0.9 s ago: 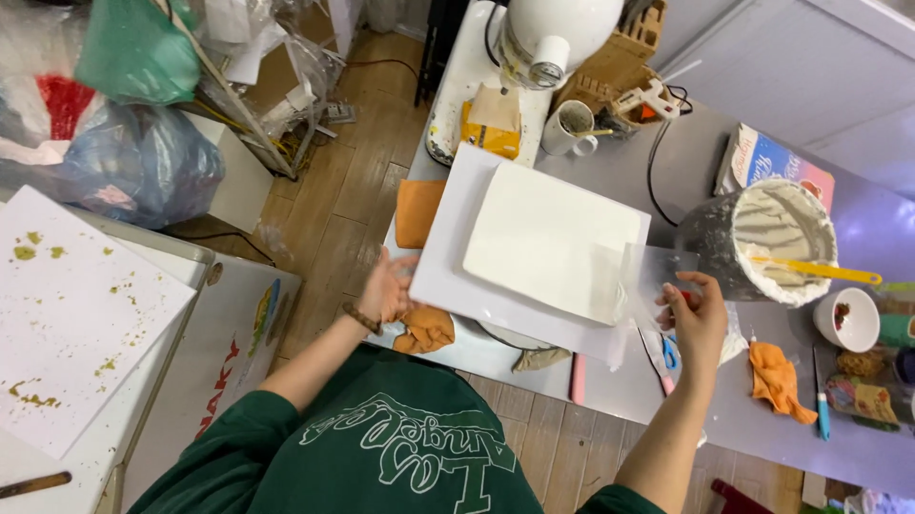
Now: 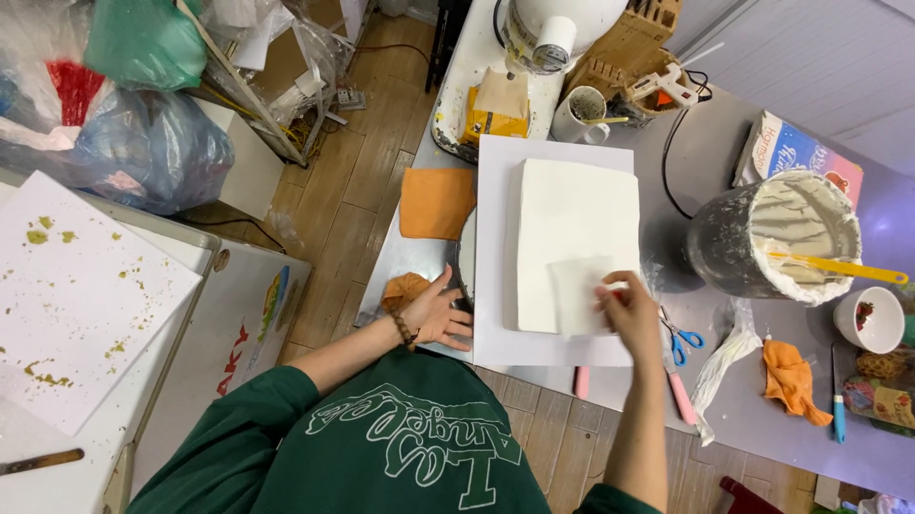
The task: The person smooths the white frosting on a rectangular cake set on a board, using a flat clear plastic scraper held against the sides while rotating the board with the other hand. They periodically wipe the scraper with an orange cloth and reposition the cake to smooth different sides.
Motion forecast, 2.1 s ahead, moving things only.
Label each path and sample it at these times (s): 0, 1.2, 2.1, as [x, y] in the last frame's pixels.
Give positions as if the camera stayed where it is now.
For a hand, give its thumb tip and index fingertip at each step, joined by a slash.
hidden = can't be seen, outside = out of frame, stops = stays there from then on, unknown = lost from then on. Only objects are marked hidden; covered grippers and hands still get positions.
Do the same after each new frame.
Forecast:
white frosted rectangular cake on board: [575, 246] [569, 254] [555, 271]
clear plastic scraper: [583, 294] [603, 311] [513, 327]
round cake turntable: [469, 257] [465, 232] [521, 178]
left hand: [444, 265]/[472, 292] [413, 239]/[443, 262] [411, 263]/[463, 292]
right hand: [598, 289]/[603, 284] [636, 311]/[639, 301] [537, 330]/[536, 322]

